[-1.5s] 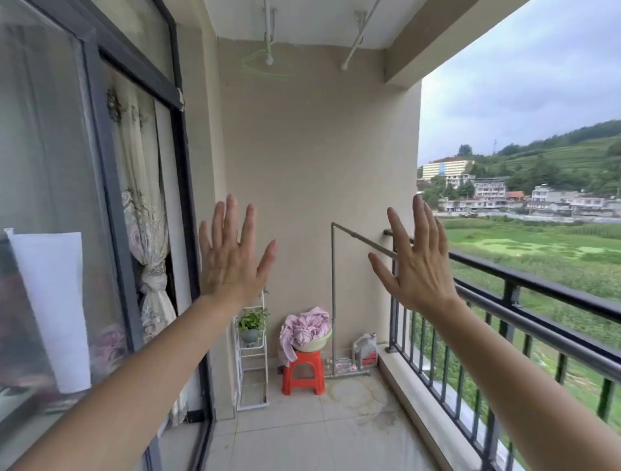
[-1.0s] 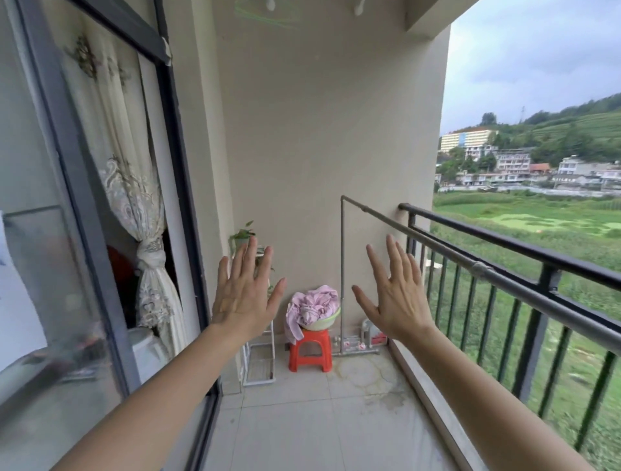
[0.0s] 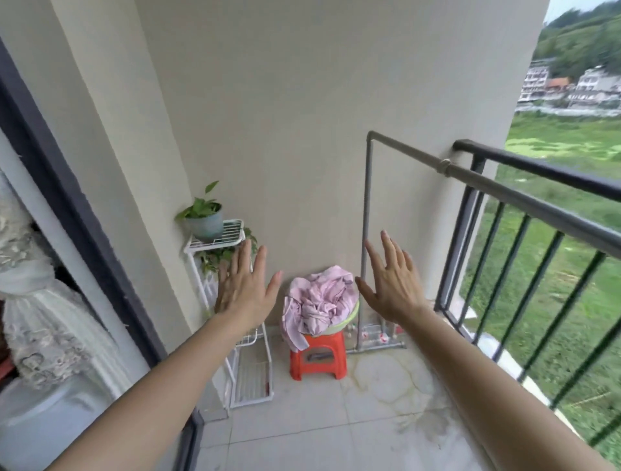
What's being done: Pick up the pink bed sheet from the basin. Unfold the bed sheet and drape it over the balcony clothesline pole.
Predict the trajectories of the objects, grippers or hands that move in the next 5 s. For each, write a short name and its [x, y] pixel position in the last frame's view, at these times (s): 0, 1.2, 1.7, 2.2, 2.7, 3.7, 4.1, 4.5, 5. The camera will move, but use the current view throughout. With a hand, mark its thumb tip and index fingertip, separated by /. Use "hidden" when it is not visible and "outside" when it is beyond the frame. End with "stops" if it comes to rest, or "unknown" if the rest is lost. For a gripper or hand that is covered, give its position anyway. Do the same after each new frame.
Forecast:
pink patterned bed sheet: [319, 301] [319, 301] [321, 297] [319, 287] [314, 240] [317, 172] [310, 175] [328, 163] [329, 175]
left hand: [277, 270]/[260, 244] [302, 272]/[298, 277] [316, 310]/[309, 321] [300, 291]/[299, 287] [297, 211]/[298, 208] [292, 106]/[294, 115] [301, 99]/[302, 96] [295, 154]/[299, 141] [306, 165]/[308, 159]
right hand: [358, 278]/[372, 243] [330, 274]/[335, 265] [330, 317]/[331, 307] [319, 303]/[326, 300] [322, 220]/[324, 218] [334, 134]/[345, 129] [298, 168]/[333, 137] [356, 136]/[357, 137] [337, 149]/[336, 140]

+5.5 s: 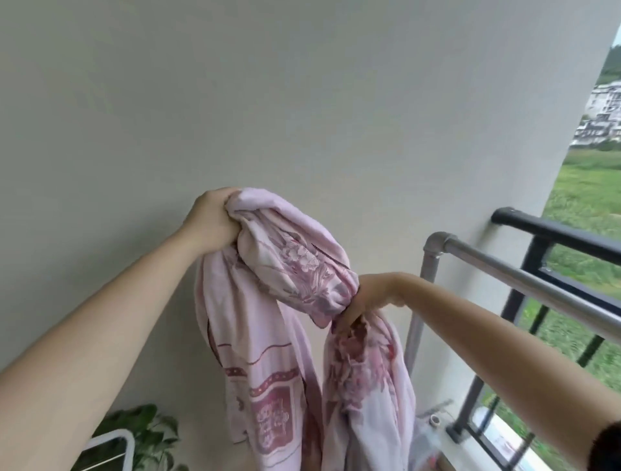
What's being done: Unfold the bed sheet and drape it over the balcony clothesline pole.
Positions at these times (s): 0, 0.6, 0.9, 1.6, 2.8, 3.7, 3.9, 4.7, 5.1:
pink patterned bed sheet: [301, 291] [342, 220] [384, 164] [552, 289] hidden hidden hidden hidden hidden
left hand: [245, 217]/[262, 203] [289, 189]/[281, 185] [352, 144]/[335, 163] [489, 213]/[466, 246] unknown
right hand: [342, 333]/[332, 319] [376, 146]/[386, 129] [474, 116]/[488, 98] outside unknown

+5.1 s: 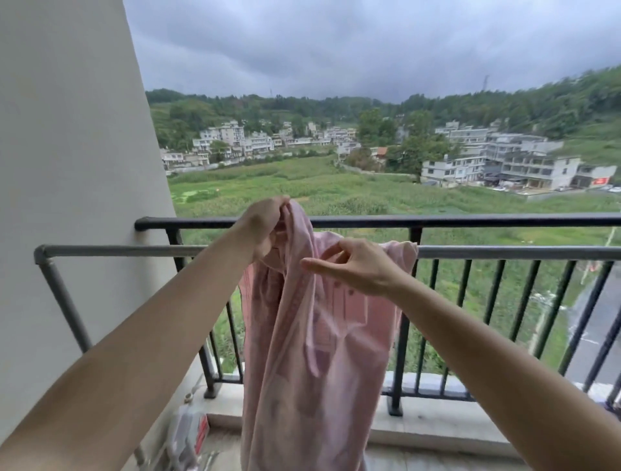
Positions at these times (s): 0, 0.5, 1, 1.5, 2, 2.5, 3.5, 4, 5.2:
pink patterned bed sheet: [315, 345] [367, 340] [378, 338] [379, 325] [376, 349] [366, 351] [229, 312] [185, 308] [171, 322]
left hand: [291, 199]/[303, 218] [319, 247]/[314, 230] [293, 238]/[291, 248] [258, 223]/[257, 227] [225, 244]/[205, 260] [179, 234]/[174, 248] [99, 208]/[102, 208] [72, 247]/[76, 249] [30, 235]/[23, 245]
right hand: [305, 263]/[325, 273] [423, 209]/[426, 219] [365, 221]/[377, 211] [466, 195]/[466, 207] [381, 234]/[395, 228] [411, 275]/[399, 245] [150, 232]/[146, 234] [114, 232]/[116, 231] [76, 252]/[114, 257]

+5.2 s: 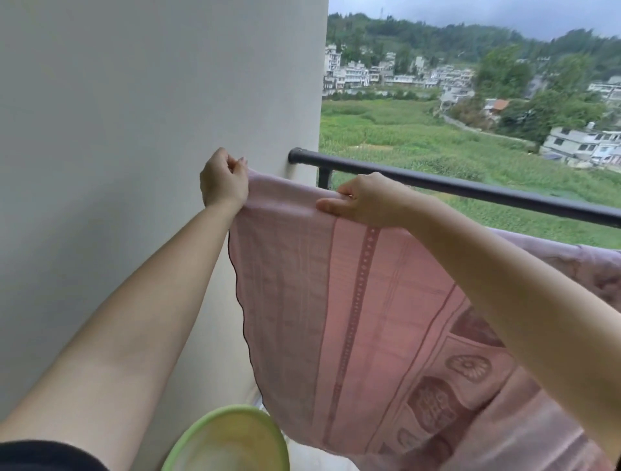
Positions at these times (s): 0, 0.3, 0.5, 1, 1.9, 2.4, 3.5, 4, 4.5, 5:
pink patterned bed sheet: [427, 335] [475, 357] [501, 386] [613, 448] outside outside outside outside outside outside
left hand: [241, 158]/[235, 170] [235, 162]/[232, 172] [240, 164]/[234, 174] [520, 217]/[487, 199] [532, 248]/[496, 252] outside outside outside outside outside
right hand: [318, 201]/[351, 215] [392, 235]/[431, 225] [470, 252]/[517, 244] [595, 295]/[610, 249] outside outside outside outside unknown

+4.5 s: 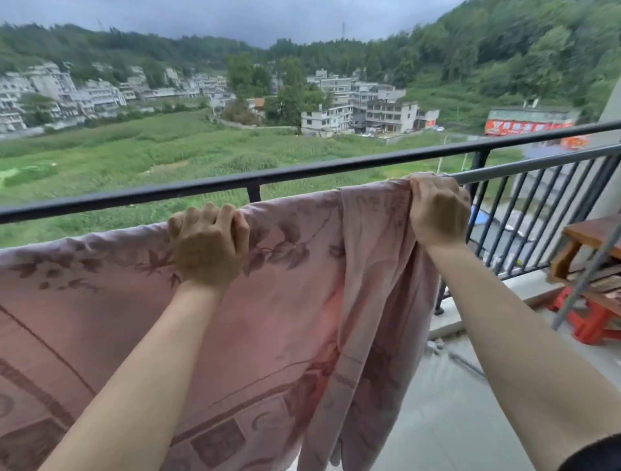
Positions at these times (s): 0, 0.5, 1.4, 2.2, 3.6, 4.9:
pink patterned bed sheet: [247, 330] [306, 322] [466, 252] [552, 224] outside outside
left hand: [235, 217]/[225, 225] [254, 196]/[244, 208] [518, 119]/[519, 129] [585, 151]/[557, 156] outside outside
right hand: [421, 183]/[421, 181] [470, 172]/[456, 188] [574, 167]/[560, 171] outside/[619, 156] outside outside

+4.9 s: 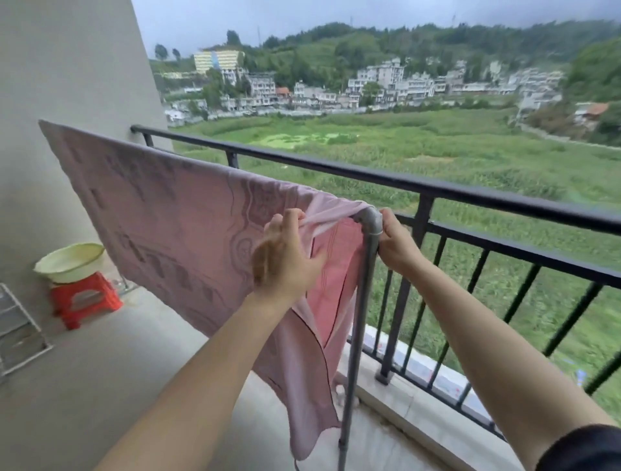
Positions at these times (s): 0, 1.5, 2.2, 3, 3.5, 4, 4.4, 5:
pink patterned bed sheet: [209, 238] [338, 271] [318, 289] [291, 270] [239, 254] [240, 244] [262, 250] [339, 290]
left hand: [324, 246]/[301, 223] [350, 189]/[334, 191] [342, 202]/[330, 197] [290, 178]/[282, 173] [270, 178]/[266, 181] [258, 176]/[259, 187] [265, 180]/[268, 187] [543, 225]/[527, 210]
right hand: [369, 222]/[371, 226] [382, 190]/[387, 168] [409, 289]/[379, 247] [334, 188]/[347, 187] [320, 214]/[344, 208] [323, 208]/[336, 195] [382, 252]/[399, 253] [594, 354]/[594, 340]

